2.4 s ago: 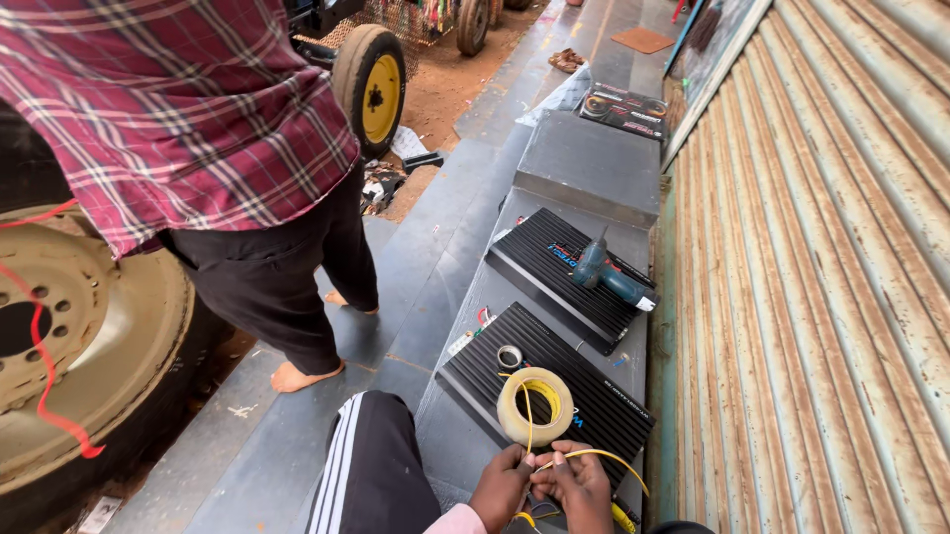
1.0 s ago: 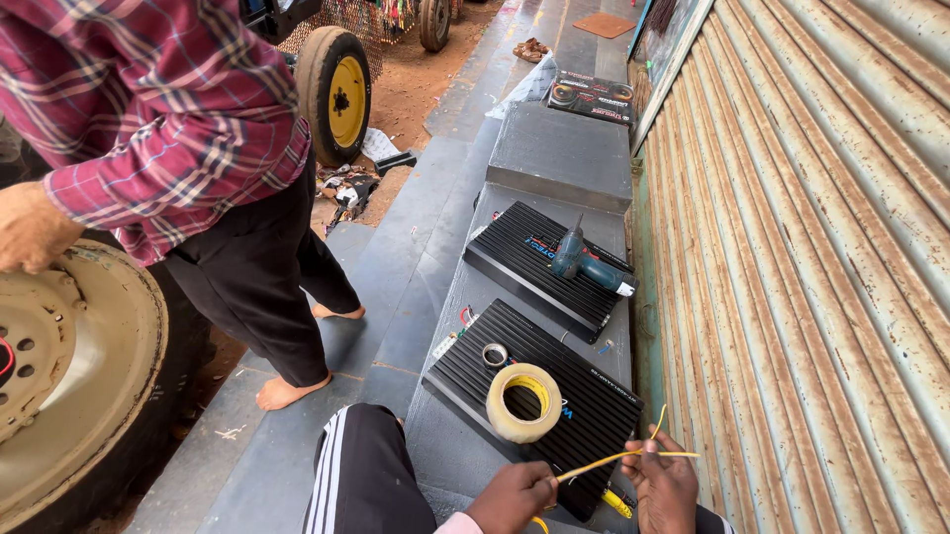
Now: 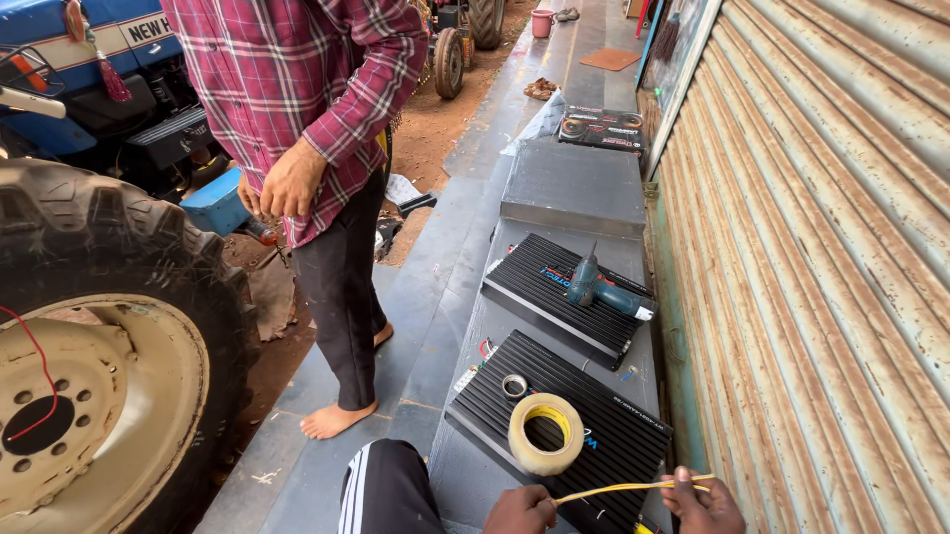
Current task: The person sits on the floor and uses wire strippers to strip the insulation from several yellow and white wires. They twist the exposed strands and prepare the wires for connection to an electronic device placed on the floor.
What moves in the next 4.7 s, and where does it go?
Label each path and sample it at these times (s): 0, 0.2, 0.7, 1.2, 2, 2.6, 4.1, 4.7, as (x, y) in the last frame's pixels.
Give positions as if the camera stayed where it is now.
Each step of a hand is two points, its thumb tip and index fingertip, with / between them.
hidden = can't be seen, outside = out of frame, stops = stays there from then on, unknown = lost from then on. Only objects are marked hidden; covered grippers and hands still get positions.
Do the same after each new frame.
yellow and white wire bundle with RCA plugs: (609, 488) (612, 492) (518, 485) (497, 454) (593, 462) (591, 468) (581, 499) (584, 508)
left hand: (553, 504)/(548, 518) (564, 503)/(555, 514) (515, 438)/(526, 453) (494, 417)/(503, 427) (557, 469)/(567, 481) (565, 485)/(571, 499) (551, 504)/outside (563, 518)/outside
right hand: (681, 473)/(681, 477) (685, 468)/(686, 473) (601, 458)/(608, 443) outside (596, 453)/(581, 459) (594, 463)/(589, 468) (573, 499)/(575, 502) (571, 512)/(575, 512)

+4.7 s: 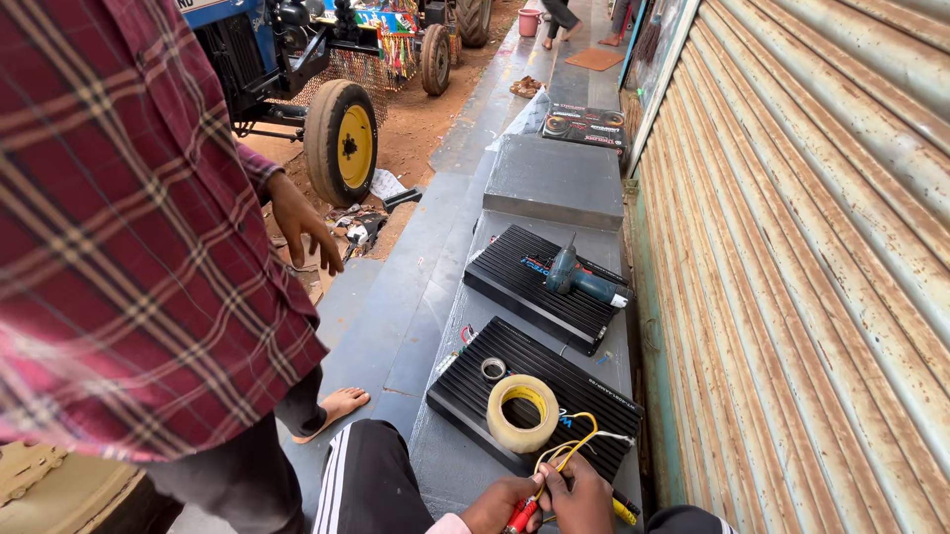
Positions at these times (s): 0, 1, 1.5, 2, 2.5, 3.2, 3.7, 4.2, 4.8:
yellow and white wire bundle with RCA plugs: (552, 466) (555, 468) (569, 469) (576, 469) (573, 447) (587, 451) (578, 444) stops
left hand: (532, 475)/(531, 507) (548, 484)/(544, 513) (555, 497)/(545, 522) (558, 489)/(545, 514) (553, 472)/(539, 494) (557, 471)/(538, 490) (553, 462)/(531, 472) (545, 458)/(525, 473) (541, 452)/(522, 463)
right hand: (540, 469)/(544, 469) (561, 454)/(553, 451) (580, 453)/(575, 445) (619, 444)/(615, 435) (608, 415)/(599, 403) (662, 414)/(639, 409) (658, 417)/(644, 401) (653, 421)/(646, 418) (659, 430)/(667, 425)

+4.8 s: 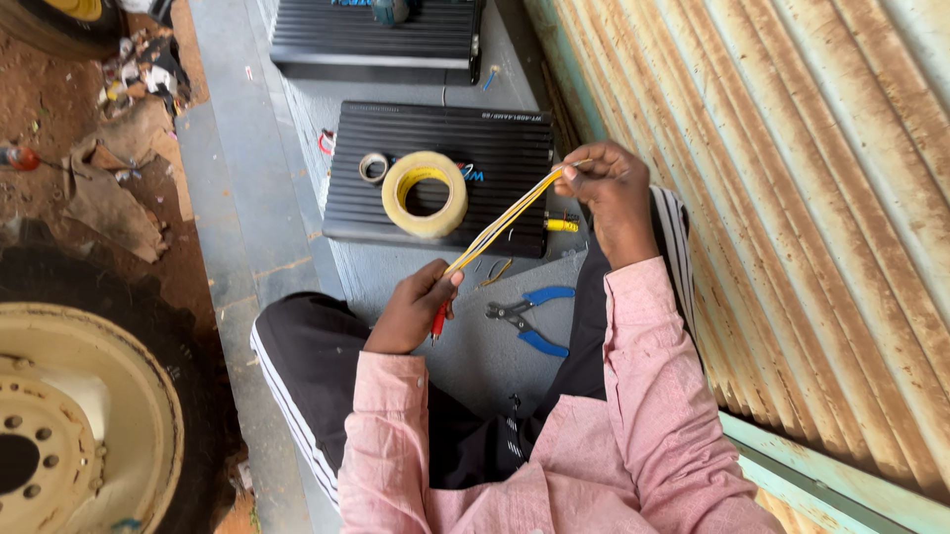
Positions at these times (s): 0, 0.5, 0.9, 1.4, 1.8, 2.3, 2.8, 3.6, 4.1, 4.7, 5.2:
yellow and white wire bundle with RCA plugs: (490, 234) (493, 230) (476, 232) (459, 255) (420, 257) (402, 285) (426, 299) (413, 302) (405, 276) (412, 260) (406, 264)
blue-handled wire strippers: (522, 314) (522, 314) (522, 314) (522, 314) (522, 314) (497, 314) (526, 291) (506, 281) (447, 265) (440, 252) (443, 256)
left hand: (460, 273)/(453, 294) (466, 269)/(454, 288) (447, 273)/(436, 272) (458, 258)/(458, 246) (414, 259)/(424, 257) (393, 265)/(410, 268) (416, 288)/(425, 295) (405, 293)/(415, 292) (404, 270)/(416, 269) (412, 261)/(416, 252) (413, 259)/(413, 247)
right hand: (566, 168)/(571, 157) (567, 158)/(574, 152) (550, 172)/(558, 165) (463, 245)/(464, 237) (504, 370)/(495, 304) (484, 314)/(491, 298) (530, 275)/(515, 245) (483, 263)/(486, 268) (434, 269)/(435, 254) (427, 263)/(408, 233) (429, 265)/(418, 244)

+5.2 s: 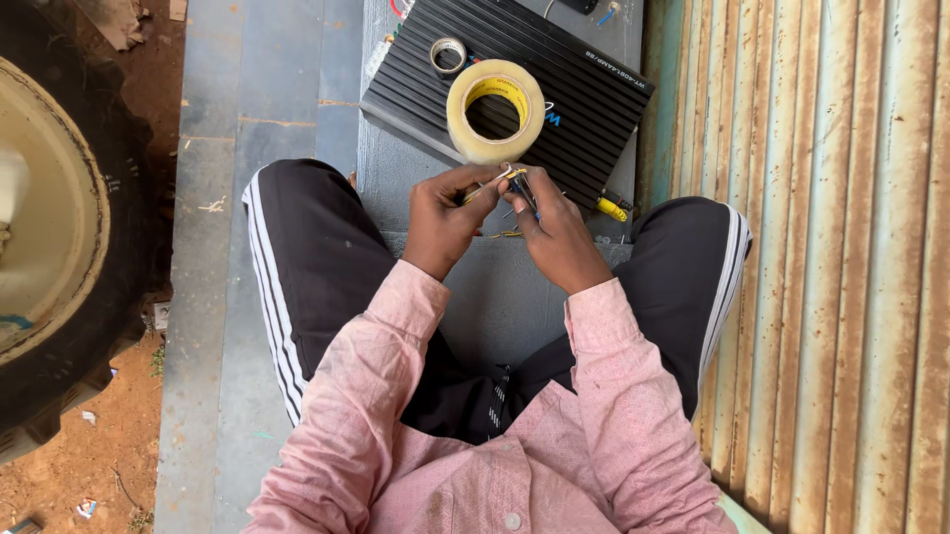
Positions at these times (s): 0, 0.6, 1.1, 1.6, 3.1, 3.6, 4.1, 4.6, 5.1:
blue-handled wire strippers: (524, 191) (527, 202) (528, 186) (515, 189) (516, 204) stops
left hand: (504, 181)/(506, 168) (505, 185)/(505, 178) (502, 194)/(489, 180) (504, 192)/(483, 168) (497, 193)/(490, 184) (496, 193)/(494, 191) (497, 190)/(495, 185) (493, 196)/(488, 192) (496, 190)/(488, 189)
right hand: (515, 195)/(514, 167) (497, 205)/(519, 198) (514, 197)/(518, 169) (504, 197)/(506, 174) (489, 209)/(507, 202) (505, 208)/(501, 171) (492, 209)/(503, 187) (503, 216)/(510, 169) (498, 216)/(512, 181)

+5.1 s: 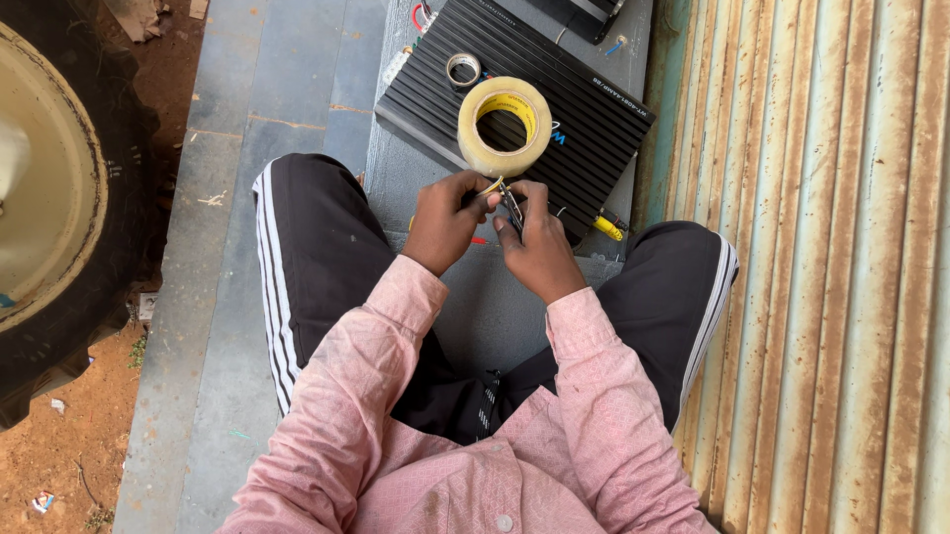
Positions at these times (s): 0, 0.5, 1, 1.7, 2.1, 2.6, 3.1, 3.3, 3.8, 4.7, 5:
yellow and white wire bundle with RCA plugs: (487, 193) (485, 184) (491, 199) (457, 186) (491, 187) (516, 203) (512, 214) (519, 220) (520, 238) (479, 206) (477, 191)
blue-handled wire strippers: (512, 208) (509, 202) (519, 219) (534, 212) (547, 215) (559, 211) (561, 210) (558, 221) (557, 234) (557, 223) (546, 221)
left hand: (499, 194)/(492, 193) (497, 189)/(492, 192) (511, 207)/(490, 192) (496, 191)/(459, 188) (492, 186)/(497, 183) (514, 209)/(508, 185) (508, 217)/(508, 212) (510, 226)/(512, 224) (520, 236)/(518, 240) (515, 218)/(508, 221) (498, 200)/(503, 214)
right hand: (499, 220)/(515, 188) (500, 221)/(508, 179) (503, 223)/(517, 206) (521, 217)/(524, 202) (528, 215)/(527, 211) (532, 204)/(528, 201) (535, 208)/(529, 203) (533, 221)/(527, 219) (536, 224)/(530, 226) (539, 208)/(531, 216) (522, 210)/(516, 220)

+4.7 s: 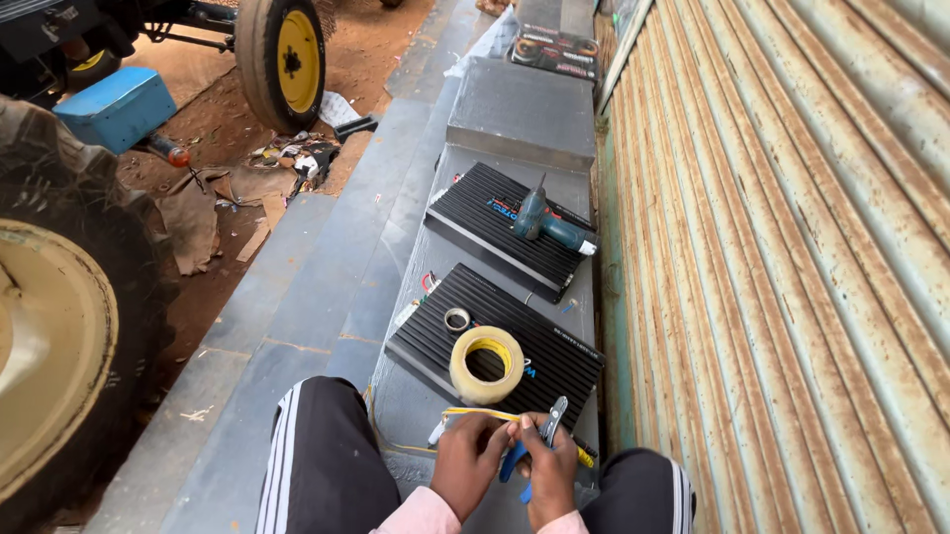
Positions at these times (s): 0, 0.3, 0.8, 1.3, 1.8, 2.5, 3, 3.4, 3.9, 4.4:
yellow and white wire bundle with RCA plugs: (478, 414) (477, 400) (482, 396) (478, 387) (481, 372) stops
blue-handled wire strippers: (543, 435) (534, 431) (522, 432) (521, 424) (514, 418) stops
left hand: (508, 428)/(503, 430) (494, 410)/(498, 423) (496, 411)/(497, 420) (497, 399)/(492, 418) (493, 380)/(492, 391) stops
right hand: (528, 419)/(521, 426) (513, 420)/(508, 428) (502, 427)/(499, 434) (504, 419)/(508, 422) (496, 425)/(515, 422) (500, 421)/(513, 420) (501, 421)/(510, 407) (496, 421)/(504, 404) (489, 422)/(503, 419) (494, 417)/(505, 416)

